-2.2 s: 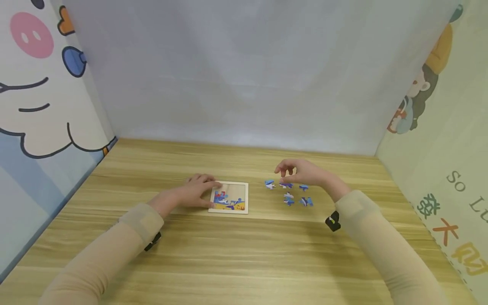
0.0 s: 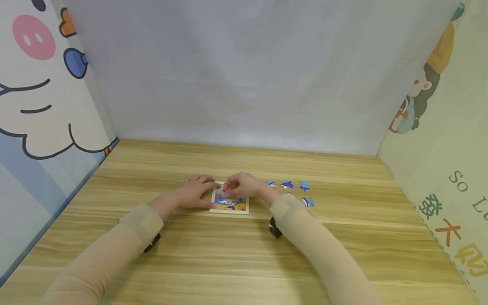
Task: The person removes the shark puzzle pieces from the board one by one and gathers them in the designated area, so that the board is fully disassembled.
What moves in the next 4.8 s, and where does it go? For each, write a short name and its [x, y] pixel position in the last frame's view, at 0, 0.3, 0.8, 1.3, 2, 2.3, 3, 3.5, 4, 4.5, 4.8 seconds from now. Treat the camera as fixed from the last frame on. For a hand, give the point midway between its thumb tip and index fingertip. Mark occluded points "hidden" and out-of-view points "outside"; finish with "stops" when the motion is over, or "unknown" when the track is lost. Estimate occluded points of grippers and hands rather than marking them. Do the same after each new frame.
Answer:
blue and pink puzzle piece: [222, 195] [222, 195] [225, 191] [247, 183] [272, 192] [275, 196] stops
right hand: [224, 191] [224, 190] [228, 186] [249, 179] [272, 188] [274, 191] [273, 192] [260, 188] [244, 194] [240, 199] [240, 200]

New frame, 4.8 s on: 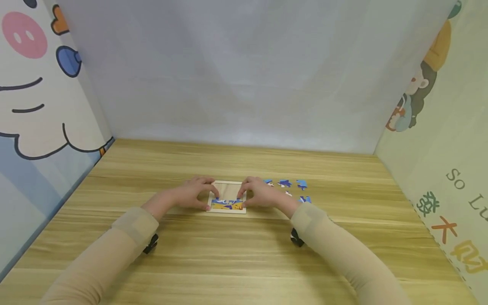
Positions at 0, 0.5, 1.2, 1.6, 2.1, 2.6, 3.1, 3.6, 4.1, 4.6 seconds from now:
yellow puzzle piece with blue top: [238, 204] [238, 205] [238, 204] [241, 201] [264, 195] [292, 202] [310, 216] stops
right hand: [237, 200] [237, 200] [238, 197] [242, 193] [263, 187] [289, 193] [304, 206] [306, 208] [291, 195] [267, 187]

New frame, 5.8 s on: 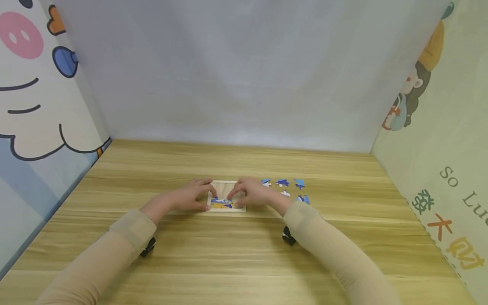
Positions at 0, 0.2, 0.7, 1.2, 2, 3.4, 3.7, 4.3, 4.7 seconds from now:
blue, white and yellow puzzle piece: [226, 203] [226, 203] [227, 203] [226, 203] [241, 193] [288, 215] stops
right hand: [230, 199] [229, 200] [229, 199] [228, 198] [243, 189] [286, 208] [286, 210] [278, 195] [261, 187]

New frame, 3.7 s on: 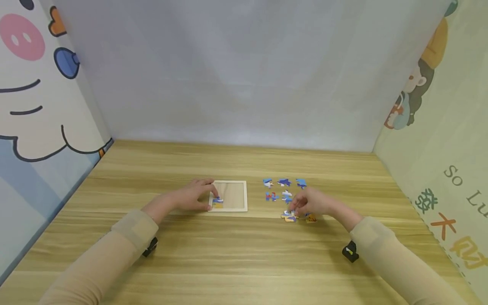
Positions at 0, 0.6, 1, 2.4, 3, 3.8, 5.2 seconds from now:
yellow and blue corner puzzle piece: [218, 202] [218, 202] [218, 202] [218, 202] [217, 202] [220, 202] [264, 203]
right hand: [288, 210] [279, 195] [263, 187] [224, 200] [221, 198] [223, 196] [264, 199]

